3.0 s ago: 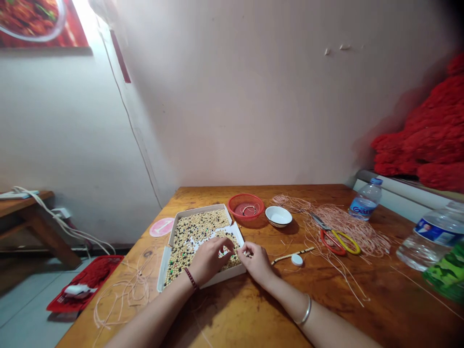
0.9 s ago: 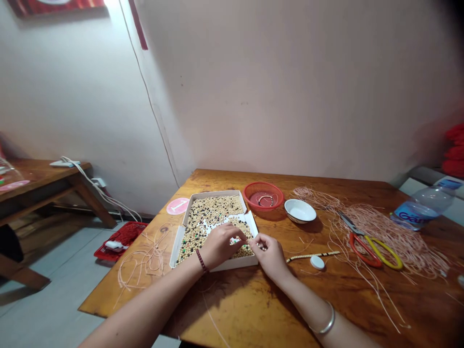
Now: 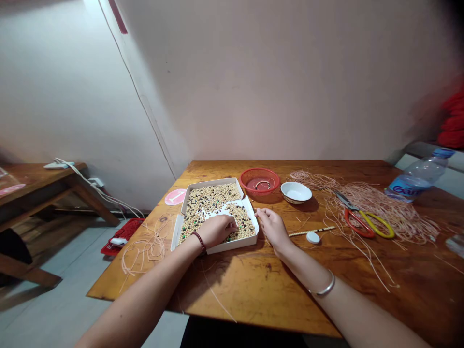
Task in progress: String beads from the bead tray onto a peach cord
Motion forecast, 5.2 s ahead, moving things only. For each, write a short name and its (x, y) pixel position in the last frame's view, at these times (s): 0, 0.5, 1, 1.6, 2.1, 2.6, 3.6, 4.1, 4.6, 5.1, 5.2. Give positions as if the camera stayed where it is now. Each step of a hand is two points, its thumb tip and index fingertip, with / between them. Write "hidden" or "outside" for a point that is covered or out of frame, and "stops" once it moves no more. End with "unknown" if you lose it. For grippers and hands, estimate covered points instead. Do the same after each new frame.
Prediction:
left hand: (236, 229)/(234, 232) (241, 219)/(238, 225) (247, 229)/(240, 222) (247, 228)/(243, 218) (248, 228)/(244, 216) (248, 229)/(245, 216) (249, 229)/(239, 225) (248, 225)/(243, 224) (249, 226)/(242, 219) stops

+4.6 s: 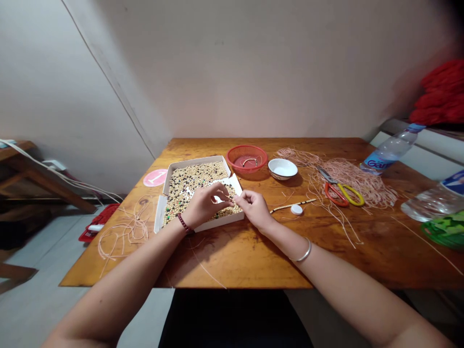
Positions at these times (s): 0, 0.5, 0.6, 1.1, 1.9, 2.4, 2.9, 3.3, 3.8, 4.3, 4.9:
left hand: (235, 205)/(227, 198) (234, 203)/(229, 195) (235, 205)/(229, 195) (235, 205)/(229, 198) (234, 206)/(228, 205) (234, 203)/(235, 203) (226, 189)/(225, 190) (230, 195)/(233, 197) (236, 206)/(229, 206) (234, 205)/(228, 205) (232, 202)/(228, 203)
right hand: (235, 197)/(243, 206) (235, 197)/(243, 206) (235, 196)/(243, 206) (235, 199)/(242, 208) (233, 201)/(241, 209) (242, 190)/(241, 201) (242, 189)/(241, 199) (238, 191)/(238, 198) (237, 193)/(233, 197) (235, 194)/(232, 199) (238, 192)/(234, 196)

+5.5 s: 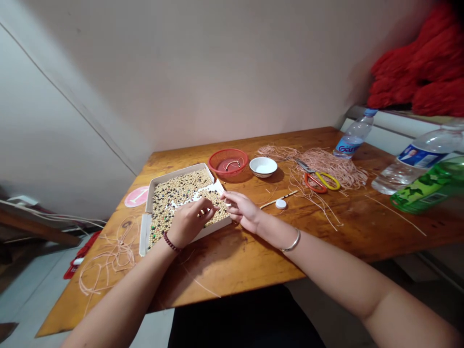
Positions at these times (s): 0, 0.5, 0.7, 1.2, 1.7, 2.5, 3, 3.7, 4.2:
peach cord with beads: (221, 193) (230, 185) (222, 191) (212, 206) (218, 202) (212, 197) (211, 199) (205, 201) (212, 204)
left hand: (216, 209)/(211, 210) (213, 208)/(211, 208) (210, 206)/(209, 206) (207, 206)/(207, 206) (211, 207)/(211, 205) (198, 192)/(199, 193) (198, 190)/(198, 195) (192, 190)/(190, 194) (205, 198)/(205, 202)
right hand: (223, 193)/(223, 199) (231, 184)/(230, 190) (222, 192)/(225, 197) (215, 208)/(213, 211) (220, 200)/(224, 209) (216, 201)/(218, 206) (215, 201)/(216, 208) (222, 192)/(212, 206) (214, 204)/(208, 208)

